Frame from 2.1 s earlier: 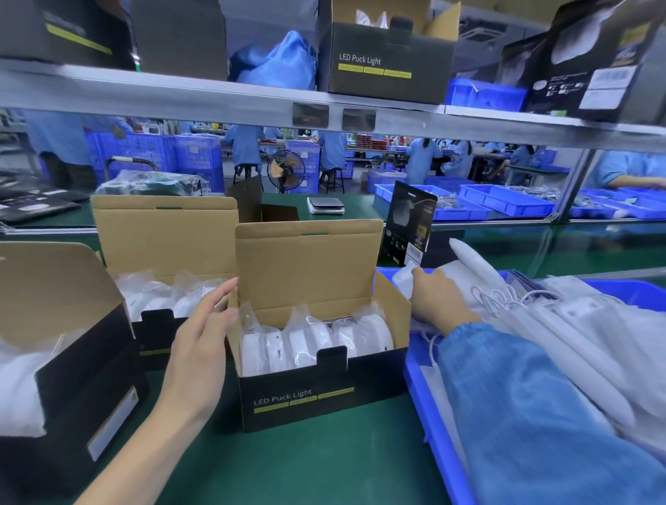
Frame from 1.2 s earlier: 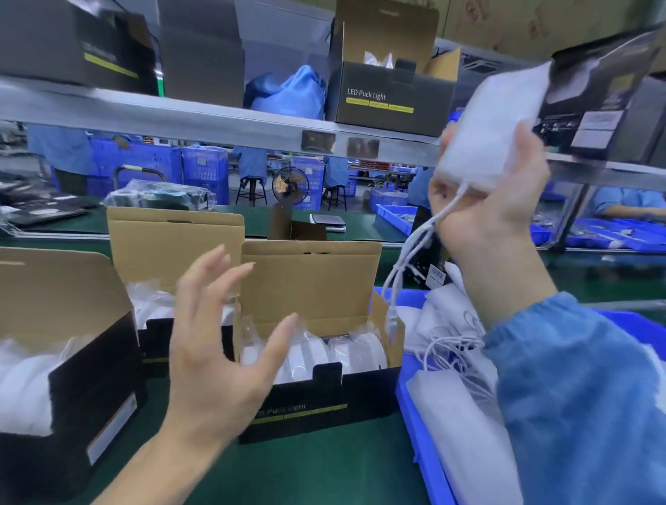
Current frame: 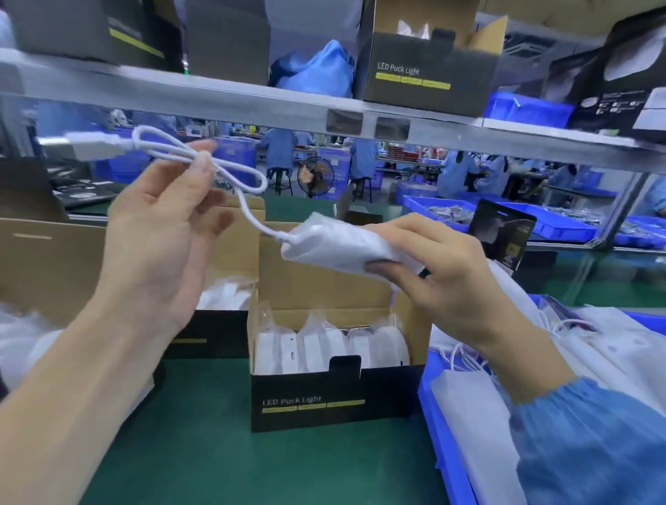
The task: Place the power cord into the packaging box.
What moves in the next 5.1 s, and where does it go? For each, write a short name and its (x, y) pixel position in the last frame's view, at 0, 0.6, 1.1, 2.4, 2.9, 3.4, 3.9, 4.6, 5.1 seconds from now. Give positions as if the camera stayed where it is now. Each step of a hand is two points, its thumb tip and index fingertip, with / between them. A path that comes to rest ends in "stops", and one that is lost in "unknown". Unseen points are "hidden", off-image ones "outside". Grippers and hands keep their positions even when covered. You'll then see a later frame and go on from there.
white wrapped power cord with USB plug: (343, 246) (345, 337) (339, 347) (342, 356) (338, 348) (324, 356) stops
left hand: (205, 160)/(221, 149) (310, 302)/(319, 297) (270, 341)/(297, 340) (314, 369)/(306, 368) (316, 370)/(310, 376) (318, 379)/(316, 367) (284, 335)/(259, 285) (296, 342)/(301, 317) (288, 325)/(275, 254)
right hand: (369, 254)/(364, 226) (350, 344)/(382, 329) (363, 342)/(360, 343) (365, 382)/(367, 348) (362, 376)/(366, 305) (350, 397)/(343, 346) (350, 397)/(347, 353) (343, 408)/(329, 330) (334, 338)/(327, 332)

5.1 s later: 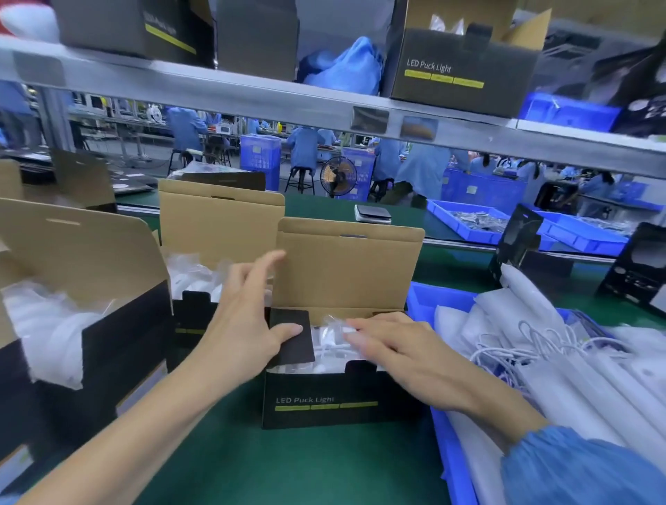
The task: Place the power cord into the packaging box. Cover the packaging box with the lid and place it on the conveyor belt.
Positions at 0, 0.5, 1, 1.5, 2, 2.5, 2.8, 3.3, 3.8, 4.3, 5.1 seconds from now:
black LED puck light box: (341, 364) (346, 366) (346, 372) (346, 369) (343, 367) (343, 367) (347, 364) (340, 352) (336, 342) (336, 344) (326, 356)
left hand: (300, 324)/(291, 252) (315, 320)/(301, 311) (302, 341)/(307, 315) (304, 352)/(318, 327) (322, 375)/(326, 334) (322, 364)/(320, 345) (329, 371)/(327, 363) (323, 360)/(319, 358) (325, 352)/(308, 349) (324, 341)/(285, 344) (289, 357)/(284, 324)
right hand: (346, 341)/(339, 334) (372, 332)/(406, 326) (408, 322)/(386, 310) (388, 350)/(382, 318) (381, 386)/(368, 321) (378, 369)/(367, 321) (390, 353)/(372, 326) (374, 343)/(370, 325) (357, 343)/(347, 299) (347, 332)/(366, 322) (351, 383)/(335, 313)

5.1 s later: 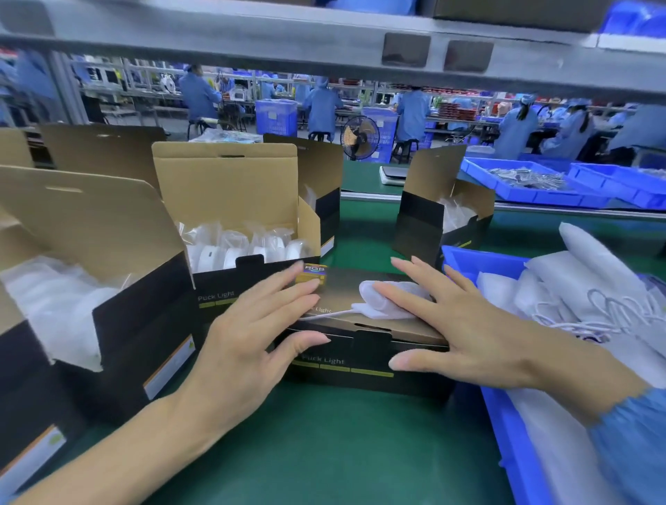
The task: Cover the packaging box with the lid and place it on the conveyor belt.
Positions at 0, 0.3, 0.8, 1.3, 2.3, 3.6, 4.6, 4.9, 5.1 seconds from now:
black LED puck light box: (364, 331) (345, 335) (339, 350) (346, 347) (352, 353) (397, 364) (435, 292) (431, 252) (422, 241)
left hand: (322, 332)/(314, 297) (324, 326)/(312, 295) (339, 346)/(324, 328) (338, 350)/(325, 327) (340, 346)/(326, 323) (350, 359)/(325, 294) (389, 326)/(376, 279) (408, 276)/(392, 243) (403, 257)/(387, 229)
right hand: (394, 362)/(371, 284) (387, 362)/(363, 289) (368, 388)/(342, 299) (376, 367)/(391, 313) (398, 349)/(404, 365) (423, 355)/(421, 267) (444, 278)/(429, 295) (428, 297)/(422, 282) (421, 308)/(417, 288)

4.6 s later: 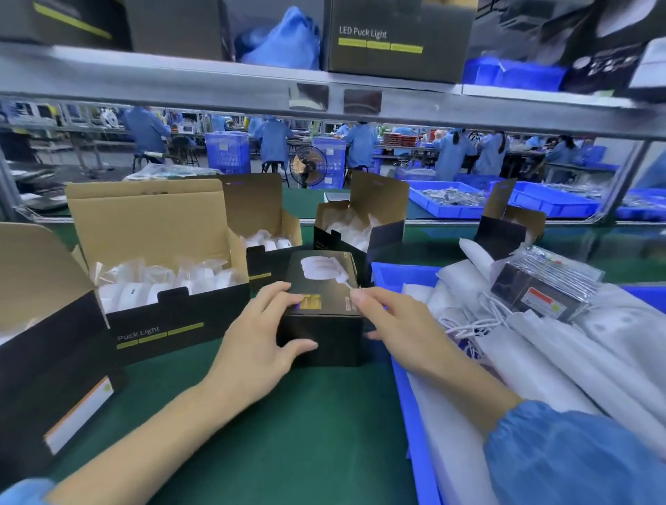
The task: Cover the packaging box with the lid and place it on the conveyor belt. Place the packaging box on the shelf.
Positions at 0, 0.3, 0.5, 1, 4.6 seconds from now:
black LED puck light box: (323, 305) (340, 271) (338, 261) (348, 250) (348, 250)
black LED puck light box: (260, 239) (260, 239) (260, 239) (277, 222) hidden
left hand: (315, 343)/(301, 300) (336, 294)/(321, 265) (334, 277)/(318, 252) (282, 255)/(286, 236) unknown
right hand: (353, 293)/(345, 310) (342, 312)/(340, 299) (337, 322)/(336, 304) (328, 340)/(328, 318) unknown

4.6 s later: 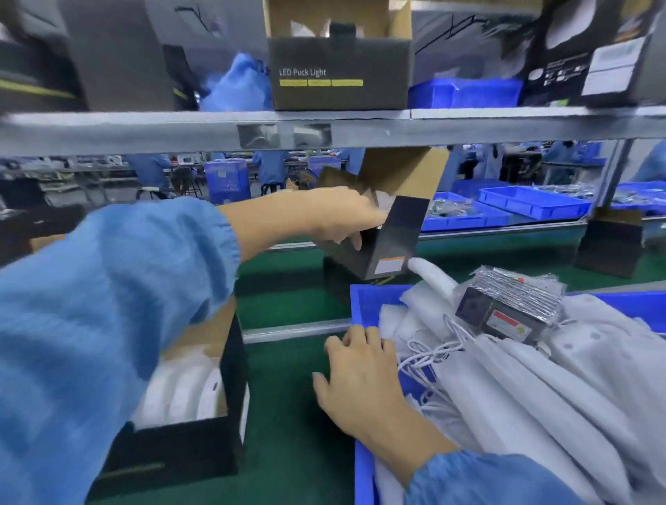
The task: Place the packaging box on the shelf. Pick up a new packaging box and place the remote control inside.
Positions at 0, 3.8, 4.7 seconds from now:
black LED puck light box: hidden (151, 492) (216, 439)
stack of bagged remote controls: (510, 307) (510, 307) (490, 303)

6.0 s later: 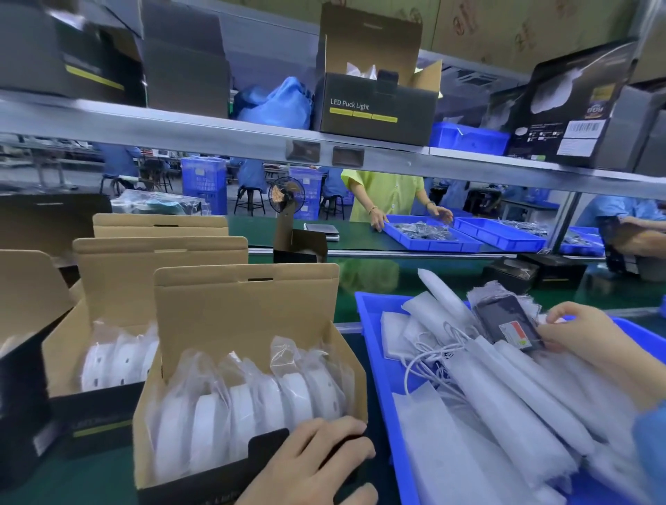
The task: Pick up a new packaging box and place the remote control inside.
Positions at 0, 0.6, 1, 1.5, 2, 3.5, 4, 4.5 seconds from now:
black LED puck light box: (250, 422) (252, 421) (253, 423) (253, 422) (253, 423) (247, 426) (224, 426) (224, 426)
black remote control in plastic sleeve: hidden hidden hidden hidden hidden (529, 283) (472, 313) (480, 325)
stack of bagged remote controls: (507, 318) (500, 317) (490, 322) stops
left hand: (366, 489)/(372, 475) (366, 492)/(371, 492) outside (376, 504)/(379, 499) (369, 485)/outside (347, 476)/(349, 500) (300, 408)/(315, 401) (184, 322)/(182, 315)
right hand: (539, 331)/(548, 331) (544, 309)/(559, 299) (564, 319)/(582, 286) (544, 304)/(521, 295) (515, 289)/(530, 315) (531, 288)/(534, 294) (474, 325)/(488, 329) (495, 349)/(503, 342)

